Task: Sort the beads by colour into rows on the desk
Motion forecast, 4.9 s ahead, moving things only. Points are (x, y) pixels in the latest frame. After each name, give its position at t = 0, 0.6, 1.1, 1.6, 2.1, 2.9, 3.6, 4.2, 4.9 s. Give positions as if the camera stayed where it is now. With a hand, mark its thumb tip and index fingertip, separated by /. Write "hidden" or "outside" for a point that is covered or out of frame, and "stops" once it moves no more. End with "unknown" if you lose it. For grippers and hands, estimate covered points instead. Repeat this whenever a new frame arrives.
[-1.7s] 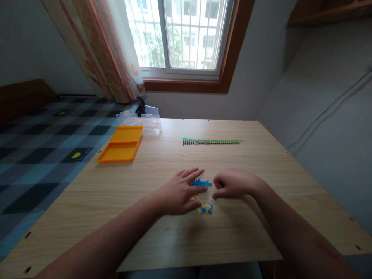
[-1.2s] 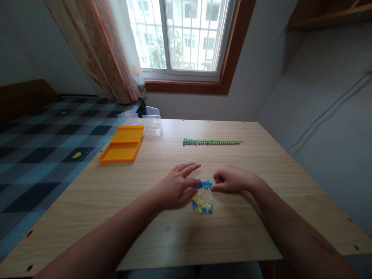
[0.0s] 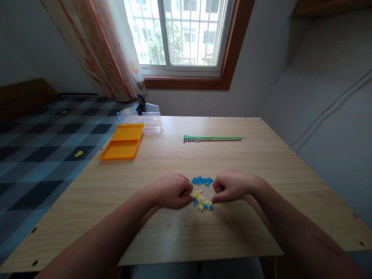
blue bead: (193, 197) (191, 194) (193, 187) (193, 187) (193, 187) (193, 187) hidden hidden hidden
left hand: (190, 199)/(182, 200) (188, 200)/(180, 199) (188, 194)/(180, 195) (188, 193)/(180, 194) (195, 193)/(183, 195) (186, 191)/(177, 192) (195, 205)/(195, 206) (199, 217)/(202, 220) (183, 190)/(188, 194)
right hand: (214, 202)/(227, 197) (214, 202)/(227, 197) (214, 202)/(227, 197) (214, 202)/(227, 197) (217, 202)/(226, 197) (220, 196)/(227, 194) (213, 207)/(226, 201) (219, 211)/(226, 203) (211, 185)/(221, 183)

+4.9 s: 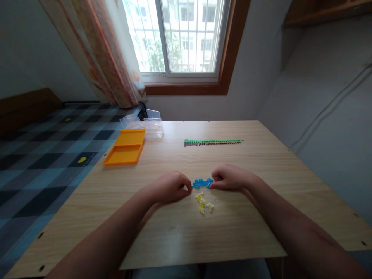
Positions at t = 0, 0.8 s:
left hand: (185, 192)/(190, 197) (191, 184)/(184, 184)
right hand: (212, 187)/(222, 185) (198, 189)/(192, 174)

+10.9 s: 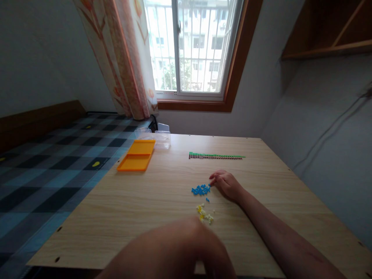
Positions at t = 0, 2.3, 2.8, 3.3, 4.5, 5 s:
left hand: outside (200, 195)/(203, 196) (203, 193)/(202, 195) (183, 172)/(185, 174) (187, 170)/(187, 171) (184, 171)/(187, 172)

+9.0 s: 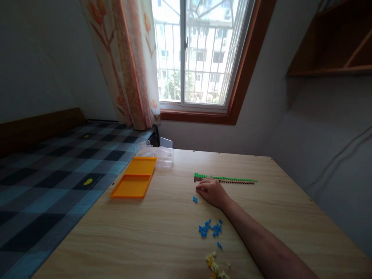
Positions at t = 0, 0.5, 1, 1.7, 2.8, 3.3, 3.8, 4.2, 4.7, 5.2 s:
blue bead: (196, 201) (196, 201) (196, 201) (196, 201) (196, 201) (196, 201) (198, 192) (199, 186) stops
right hand: (198, 189)/(195, 191) (199, 187)/(195, 188) (198, 187)/(194, 187) (200, 186)/(195, 187) (199, 186)/(196, 188) (202, 196)/(197, 198) (202, 195)/(200, 195) (201, 187)/(198, 186) stops

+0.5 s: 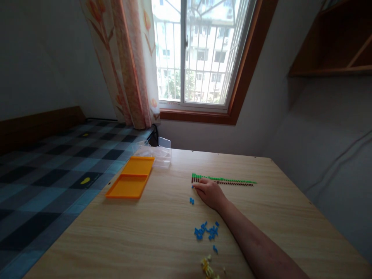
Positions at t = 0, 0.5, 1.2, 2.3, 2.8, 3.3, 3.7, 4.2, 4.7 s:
blue bead: (193, 201) (193, 201) (193, 201) (193, 201) (193, 201) (195, 193) (196, 187) stops
right hand: (196, 188)/(192, 190) (195, 188)/(192, 188) (197, 188)/(193, 188) (197, 188)/(193, 189) (199, 198)/(194, 200) (199, 196)/(198, 196) (199, 188)/(195, 187) stops

